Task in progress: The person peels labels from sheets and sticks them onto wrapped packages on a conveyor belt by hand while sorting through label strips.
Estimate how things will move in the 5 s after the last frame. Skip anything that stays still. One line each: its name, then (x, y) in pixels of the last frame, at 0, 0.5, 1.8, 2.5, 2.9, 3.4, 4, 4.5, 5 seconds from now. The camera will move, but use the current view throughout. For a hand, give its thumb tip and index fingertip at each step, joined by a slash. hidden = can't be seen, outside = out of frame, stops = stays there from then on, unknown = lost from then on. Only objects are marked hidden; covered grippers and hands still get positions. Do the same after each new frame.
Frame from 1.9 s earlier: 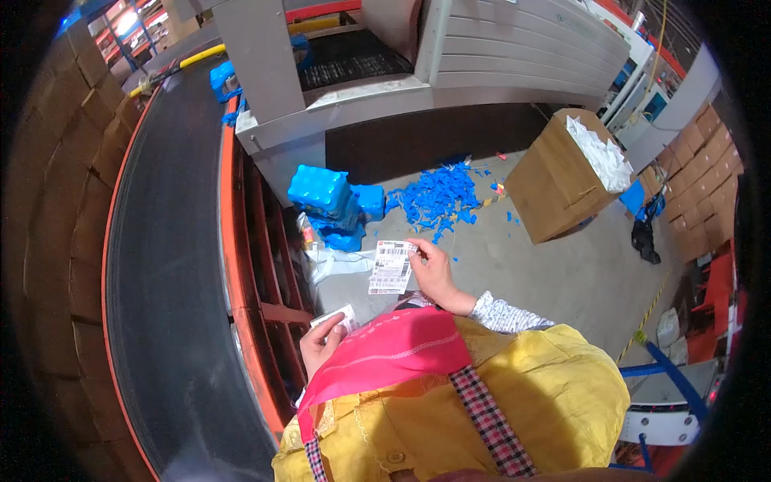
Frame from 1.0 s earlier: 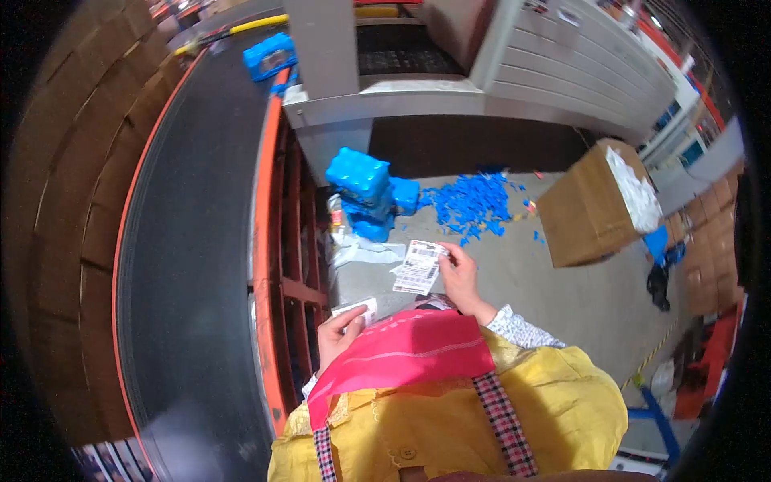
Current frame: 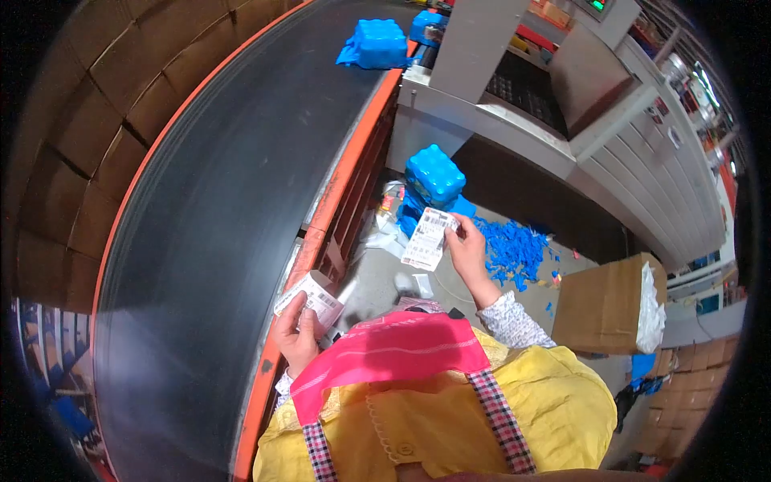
white shipping label: (429, 239) (420, 84) (340, 28) (185, 376) (185, 376) (185, 376) (185, 376) (185, 376) hidden
white shipping label: hidden hidden hidden hidden hidden (317, 266) (364, 194) stops
strip of shipping labels: (311, 301) (329, 232) (318, 225) (316, 267) (332, 274) (258, 320) (230, 315) (299, 247) (307, 256)
left hand: (308, 311)/(302, 295) (323, 239)/(315, 229) (309, 229)/(300, 226) (311, 271)/(294, 262) (332, 273)/(286, 258) (271, 316)/(267, 306) (258, 324)/(249, 318) (326, 282)/(306, 261) (322, 276)/(299, 256)
right hand: (448, 229)/(451, 217) (421, 127)/(422, 119) (322, 83)/(330, 66) (298, 186)/(293, 155) (338, 258)/(325, 254) (337, 234)/(326, 230) (383, 175)/(375, 169) (385, 169)/(381, 162) (386, 172)/(381, 164)

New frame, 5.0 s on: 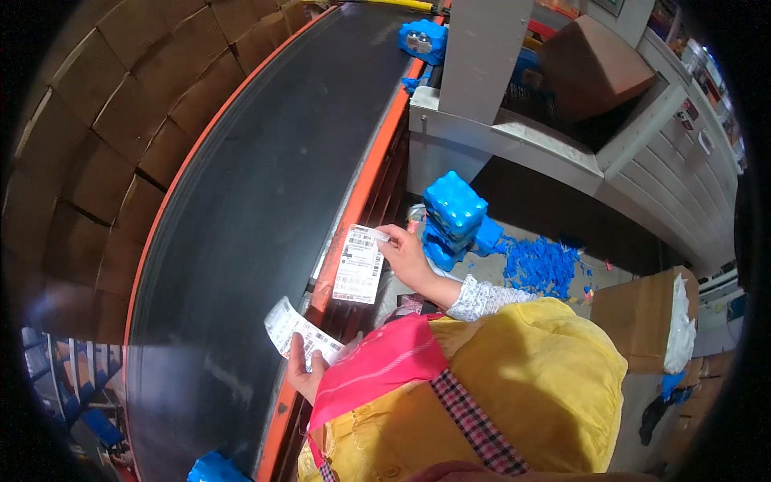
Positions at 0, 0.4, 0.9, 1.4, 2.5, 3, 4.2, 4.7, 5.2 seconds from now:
white shipping label: (360, 264) (342, 270) (343, 274) (340, 277) (350, 274) (351, 277) (345, 237) (348, 203) (345, 146)
strip of shipping labels: (301, 335) (302, 336) (309, 341) (316, 346) (319, 345) (319, 348) (291, 328) (294, 331) (305, 338)
right hand: (379, 244)/(374, 233) (376, 244)/(370, 236) (375, 247)/(370, 238) (378, 246)/(372, 238) (382, 245)/(376, 238) (383, 245)/(377, 238) (387, 211)/(383, 202) (389, 185)/(387, 178) (382, 142)/(384, 136)

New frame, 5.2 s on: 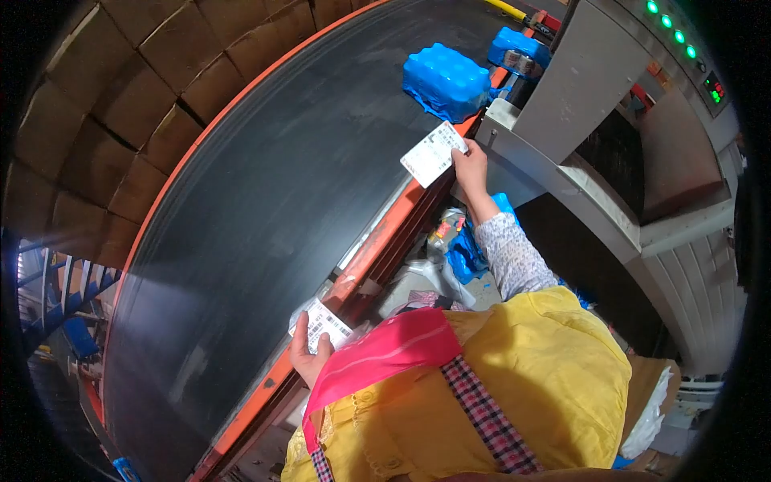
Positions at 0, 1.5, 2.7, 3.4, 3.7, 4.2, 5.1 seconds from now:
white shipping label: (434, 153) (372, 471) (372, 471) (372, 471) (372, 471) hidden hidden
white shipping label: hidden hidden (367, 310) (455, 278) (468, 277) (462, 272) (452, 271)
strip of shipping labels: (320, 327) (328, 330) (260, 293) (332, 304) (385, 310) (372, 298) (381, 301)
left hand: (323, 334)/(301, 313) (327, 339)/(302, 316) (280, 305)/(256, 292) (353, 340)/(349, 327) (383, 351)/(386, 331) (369, 336)/(366, 319) (367, 336)/(373, 325)
right hand: (455, 150)/(459, 143) (343, 267)/(330, 243) (399, 298)/(385, 296) (481, 268)/(481, 253) (494, 270)/(493, 255) (488, 264)/(485, 250) (477, 263)/(475, 249)

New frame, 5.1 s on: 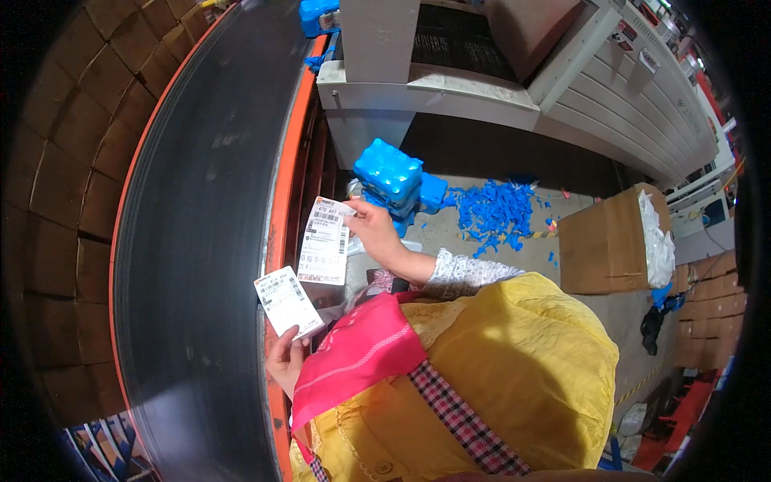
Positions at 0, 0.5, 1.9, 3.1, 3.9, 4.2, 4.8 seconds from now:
white shipping label: (325, 241) (326, 240) (335, 245) (328, 250) (292, 323) (327, 294) (356, 286)
strip of shipping labels: (288, 304) (299, 312) (281, 320) (268, 342) (284, 387) (290, 367) (300, 332)
left hand: (298, 341)/(295, 328) (304, 337)/(295, 321) (293, 342)/(285, 326) (291, 357)/(283, 341) (301, 403)/(290, 392) (302, 387)/(296, 376) (294, 353)/(298, 344)
right hand: (343, 219)/(335, 209) (346, 218)/(338, 207) (348, 220)/(341, 208) (330, 233)/(321, 219) (274, 290)/(262, 269) (322, 257)/(317, 233) (365, 244)/(367, 218)

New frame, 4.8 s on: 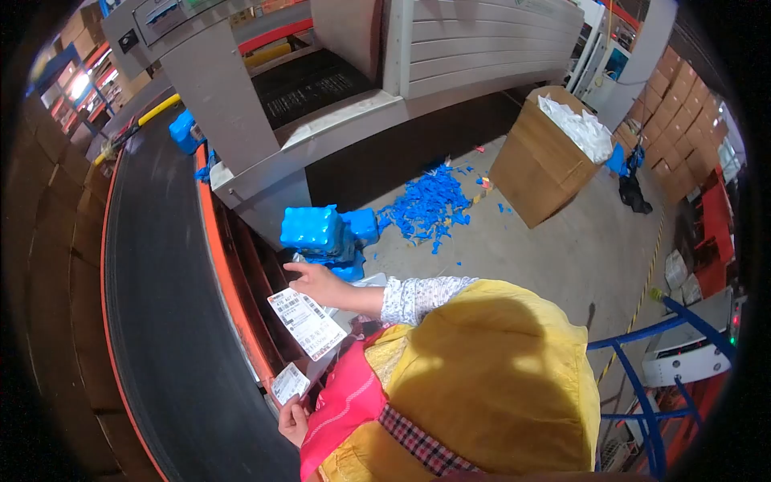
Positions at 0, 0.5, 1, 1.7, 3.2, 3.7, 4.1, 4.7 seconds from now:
white shipping label: (306, 323) (299, 320) (184, 203) (164, 181) (143, 187) (151, 207) (147, 223) (147, 223)
strip of shipping labels: (289, 384) (290, 388) (228, 354) (219, 329) (193, 306) (209, 317) (234, 320) (464, 203)
blue shrink-wrapped pack of cans: (186, 131) (186, 131) (186, 131) (181, 136) (151, 189) (166, 228) stops
left hand: (294, 403)/(295, 395) (296, 414)/(298, 406) (228, 387)/(235, 374) (211, 352)/(223, 347) (188, 327)/(198, 320) (203, 341)/(208, 335) (249, 340)/(239, 330) (464, 214)/(457, 200)
right hand: (291, 286)/(285, 267) (281, 284)/(277, 266) (181, 185)/(189, 174) (166, 165)/(167, 168) (149, 183)/(145, 171) (152, 223)/(148, 205) (231, 306)/(223, 303) (478, 204)/(469, 188)

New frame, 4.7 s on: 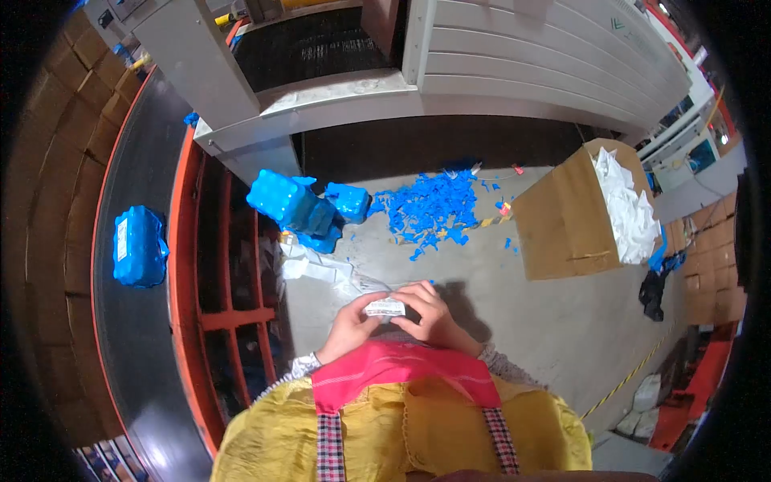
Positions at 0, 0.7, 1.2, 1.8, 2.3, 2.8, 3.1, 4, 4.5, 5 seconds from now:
strip of shipping labels: (384, 307) (509, 287) (672, 282) (711, 262) (707, 287) (709, 284) (713, 278) (705, 257) (692, 264) (702, 257)
left hand: (380, 316)/(384, 293) (513, 295)/(515, 286) (668, 290)/(671, 285) (706, 270)/(709, 267) (706, 291)/(708, 288) (709, 285)/(709, 283) (713, 283)/(713, 281) (706, 257)/(704, 257) (694, 268)/(693, 267) (703, 257)/(702, 257)
right hand: (398, 319)/(397, 295) (516, 298)/(517, 292) (665, 319)/(664, 316) (617, 378)/(614, 381) (661, 364)/(660, 364) (683, 332)/(682, 333) (688, 320)/(687, 321) (697, 263)/(696, 263) (686, 239)/(685, 238) (698, 247)/(697, 245)

